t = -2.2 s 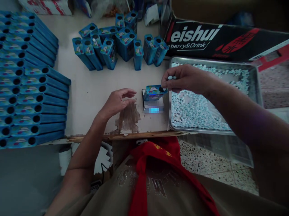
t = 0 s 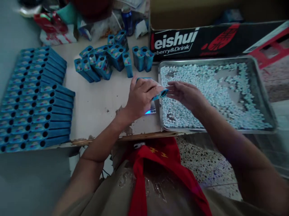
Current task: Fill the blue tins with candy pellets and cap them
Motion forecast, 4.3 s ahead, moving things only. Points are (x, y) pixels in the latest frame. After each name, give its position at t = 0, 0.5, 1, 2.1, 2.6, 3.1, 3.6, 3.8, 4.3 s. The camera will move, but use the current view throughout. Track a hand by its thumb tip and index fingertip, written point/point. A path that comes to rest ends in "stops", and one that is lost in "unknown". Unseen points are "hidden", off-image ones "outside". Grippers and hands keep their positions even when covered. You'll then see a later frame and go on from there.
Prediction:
blue candy tin: (154, 89) (149, 87) (81, 79) (142, 100) (145, 97) (49, 65) (58, 83) stops
blue candy tin: (128, 64) (128, 64) (128, 64) (161, 80) (160, 81) (145, 103) (147, 99) stops
left hand: (154, 94)/(159, 89) (149, 91)/(149, 83) (86, 77)/(76, 71) (138, 100)/(128, 85) (147, 100)/(145, 86) (62, 69)/(45, 63) (71, 83)/(64, 82) (74, 89)/(69, 77) (120, 102)/(117, 91)
right hand: (169, 82)/(169, 84) (161, 90)/(163, 87) (150, 75)/(150, 73) (158, 77)/(166, 79) (163, 80)/(166, 82) (151, 102)/(154, 102) (187, 95)/(184, 97) (176, 109)/(175, 99) (174, 104)/(179, 103)

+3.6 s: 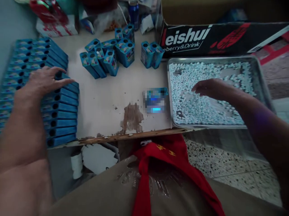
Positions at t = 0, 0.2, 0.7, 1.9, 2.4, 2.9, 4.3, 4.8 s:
blue candy tin: (158, 95) (158, 95) (158, 95) (191, 78) (185, 79) (154, 92) (157, 94) (124, 69)
left hand: (76, 78)/(67, 77) (82, 84)/(75, 72) (132, 98)/(127, 87) (189, 82)/(191, 89) (177, 80)/(179, 75) (155, 98)/(147, 89) (136, 101)/(130, 92) (124, 78)/(123, 63)
right hand: (195, 92)/(191, 93) (184, 105)/(182, 96) (183, 101)/(188, 99) (196, 78)/(186, 86) (186, 85)/(188, 84) (183, 87)/(187, 83) (168, 77)/(171, 78) (154, 74)/(151, 74)

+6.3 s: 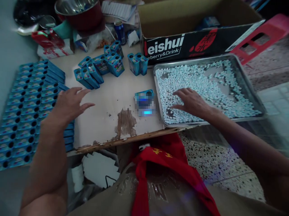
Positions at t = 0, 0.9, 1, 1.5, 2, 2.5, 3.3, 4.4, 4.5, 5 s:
left hand: (97, 104)/(91, 95) (126, 107)/(124, 97) (130, 107)/(127, 96) (132, 109)/(129, 97) (128, 110)/(125, 99) (127, 107)/(122, 97) (133, 105)/(126, 94) (134, 103)/(129, 91) (133, 103)/(128, 93) (131, 103)/(122, 93)
right hand: (169, 104)/(170, 95) (183, 93)/(185, 93) (182, 97)/(184, 95) (147, 94)/(154, 91) (144, 97)/(144, 93) (169, 75)/(175, 75) (157, 85)/(159, 84) unknown

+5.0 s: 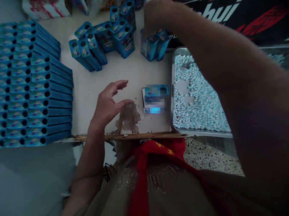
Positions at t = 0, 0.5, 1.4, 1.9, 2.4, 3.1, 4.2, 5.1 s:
blue candy tin: (157, 93) (158, 91) (90, 68) (43, 52) (45, 61) hidden hidden hidden
blue candy tin: (147, 44) (147, 50) (156, 100) (156, 100) (156, 100) (153, 93) (153, 94) (188, 87)
left hand: (137, 99)/(128, 83) (158, 100)/(160, 85) unknown
right hand: (141, 30)/(148, 36) (141, 46)/(148, 32) (159, 94)/(163, 95) (208, 83)/(215, 83) (189, 92)/(195, 90) (192, 99)/(189, 99) (202, 88)/(206, 95) (223, 38)/(201, 50)

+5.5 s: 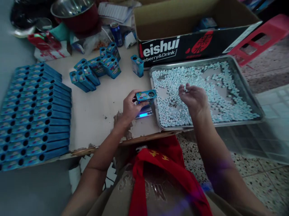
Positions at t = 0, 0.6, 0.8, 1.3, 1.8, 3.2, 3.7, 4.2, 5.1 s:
blue candy tin: (146, 97) (140, 102) (140, 102) (140, 102) (140, 102) (142, 100) (141, 102) (141, 102) (149, 98)
left hand: (148, 103)/(143, 94) (126, 110)/(119, 100) (116, 109)/(107, 102) (122, 108)/(117, 98) (134, 109)/(127, 97) (143, 103)/(137, 96) (129, 101)/(121, 94) (124, 100)/(118, 96) (148, 102)/(156, 99)
right hand: (182, 81)/(188, 84) (156, 87)/(160, 86) (152, 87)/(156, 86) (149, 93)/(152, 91) (145, 92)/(149, 90) (175, 84)/(172, 90) (167, 110)/(164, 103) (171, 107)/(170, 106) (161, 91)/(160, 97)

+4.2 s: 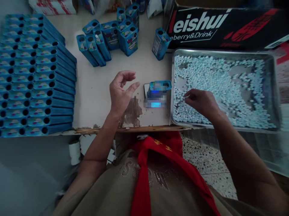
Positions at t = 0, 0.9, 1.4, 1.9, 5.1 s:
blue candy tin: (160, 89) (171, 85) (154, 80) (23, 0) hidden
blue candy tin: (102, 46) (102, 46) (102, 46) (102, 46) (179, 73)
left hand: (141, 82)/(134, 75) (165, 89)/(177, 88) (152, 81)/(146, 72) outside (189, 74)/(196, 81)
right hand: (185, 100)/(184, 99) (185, 80)/(180, 86) (186, 89)/(187, 88) (110, 64)/(106, 59) (192, 67)/(183, 78)

